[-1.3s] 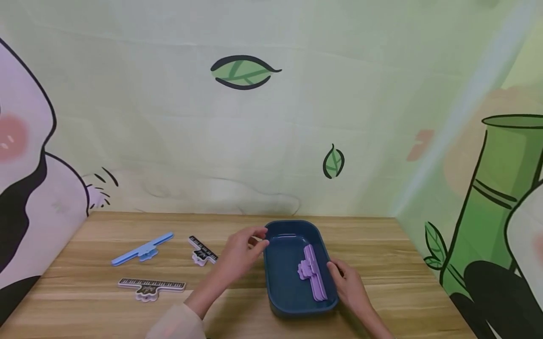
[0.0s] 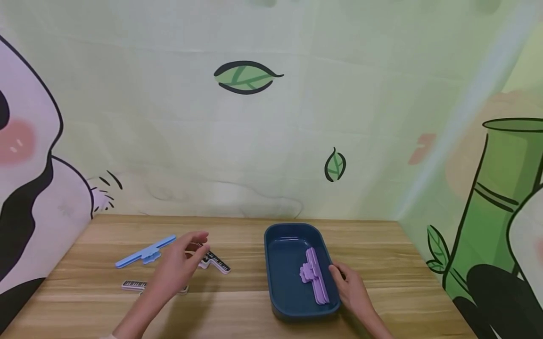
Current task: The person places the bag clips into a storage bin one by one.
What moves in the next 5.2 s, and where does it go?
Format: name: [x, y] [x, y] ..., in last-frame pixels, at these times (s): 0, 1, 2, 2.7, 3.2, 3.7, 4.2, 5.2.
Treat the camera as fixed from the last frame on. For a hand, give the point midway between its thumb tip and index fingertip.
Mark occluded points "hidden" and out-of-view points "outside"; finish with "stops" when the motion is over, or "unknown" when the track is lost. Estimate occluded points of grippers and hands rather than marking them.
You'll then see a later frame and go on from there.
left hand: [211, 234] [156, 246] [147, 260] [152, 279] [156, 286] [158, 286] [158, 286] [148, 272]

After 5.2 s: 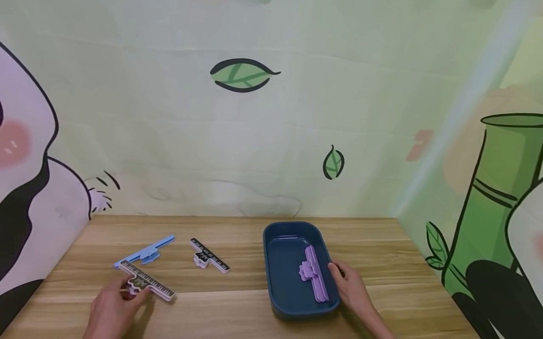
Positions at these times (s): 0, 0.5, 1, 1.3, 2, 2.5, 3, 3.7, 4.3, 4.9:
piano-key patterned bag clip: [144, 282] [141, 275] [140, 265] [142, 260] [135, 247] [129, 236] [136, 237] [158, 235] [184, 232] [211, 231]
left hand: [147, 273] [144, 267] [143, 257] [145, 251] [139, 240] [132, 231] [139, 231] [160, 229] [185, 225] [211, 224]

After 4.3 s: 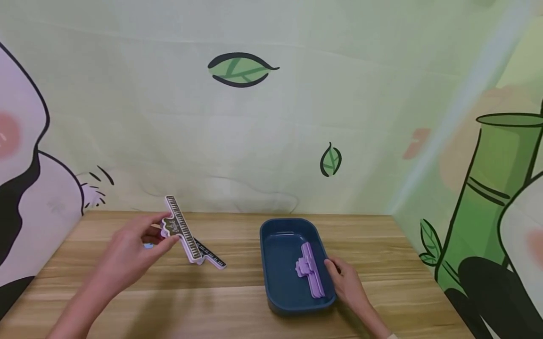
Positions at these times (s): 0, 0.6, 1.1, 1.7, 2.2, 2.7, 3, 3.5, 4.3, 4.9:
piano-key patterned bag clip: [180, 228] [208, 227] [230, 232] [259, 238] [277, 246] [282, 255] [284, 261] [291, 267] [292, 272] [292, 274]
left hand: [181, 222] [207, 221] [229, 224] [255, 230] [272, 235] [278, 243] [283, 249] [288, 255] stops

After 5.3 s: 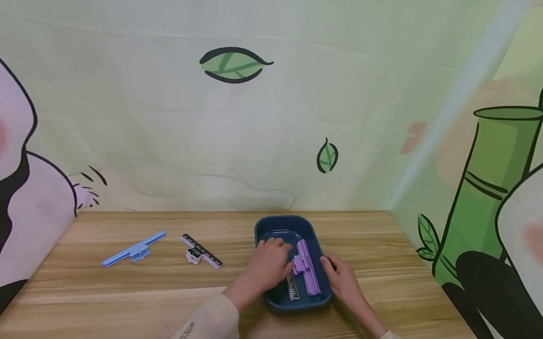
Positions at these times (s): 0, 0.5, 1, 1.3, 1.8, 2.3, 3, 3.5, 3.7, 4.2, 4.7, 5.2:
left hand: [287, 248] [277, 238] [259, 233] [244, 232] [219, 230] [194, 229] [186, 229] [189, 235] [192, 238] [195, 241] [199, 248] [199, 246]

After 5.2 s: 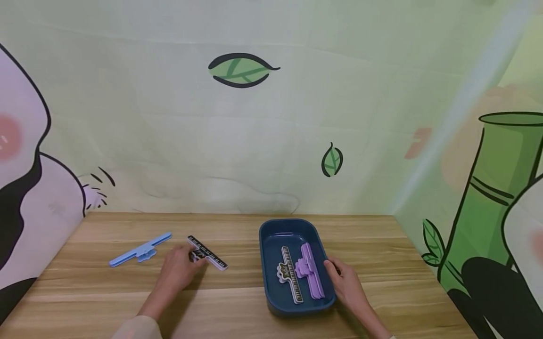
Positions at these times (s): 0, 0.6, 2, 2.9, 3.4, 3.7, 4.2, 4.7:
black and white music-note bag clip: [205, 253] [204, 254] [203, 243] [213, 240] [223, 243] [232, 244] [250, 247] [262, 251]
left hand: [203, 248] [204, 246] [204, 234] [214, 229] [223, 231] [231, 232] [248, 235] [260, 239]

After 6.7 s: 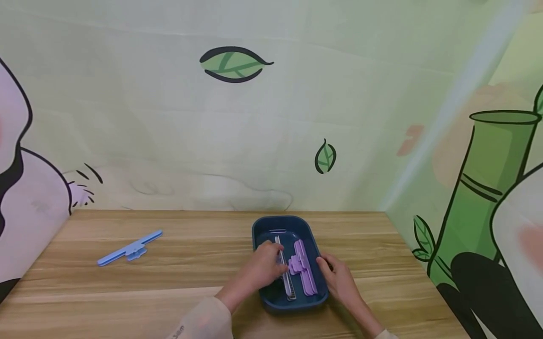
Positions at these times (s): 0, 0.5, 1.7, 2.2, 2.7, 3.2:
left hand: [283, 251] [281, 253] [250, 230] [213, 228] [179, 226] [149, 233]

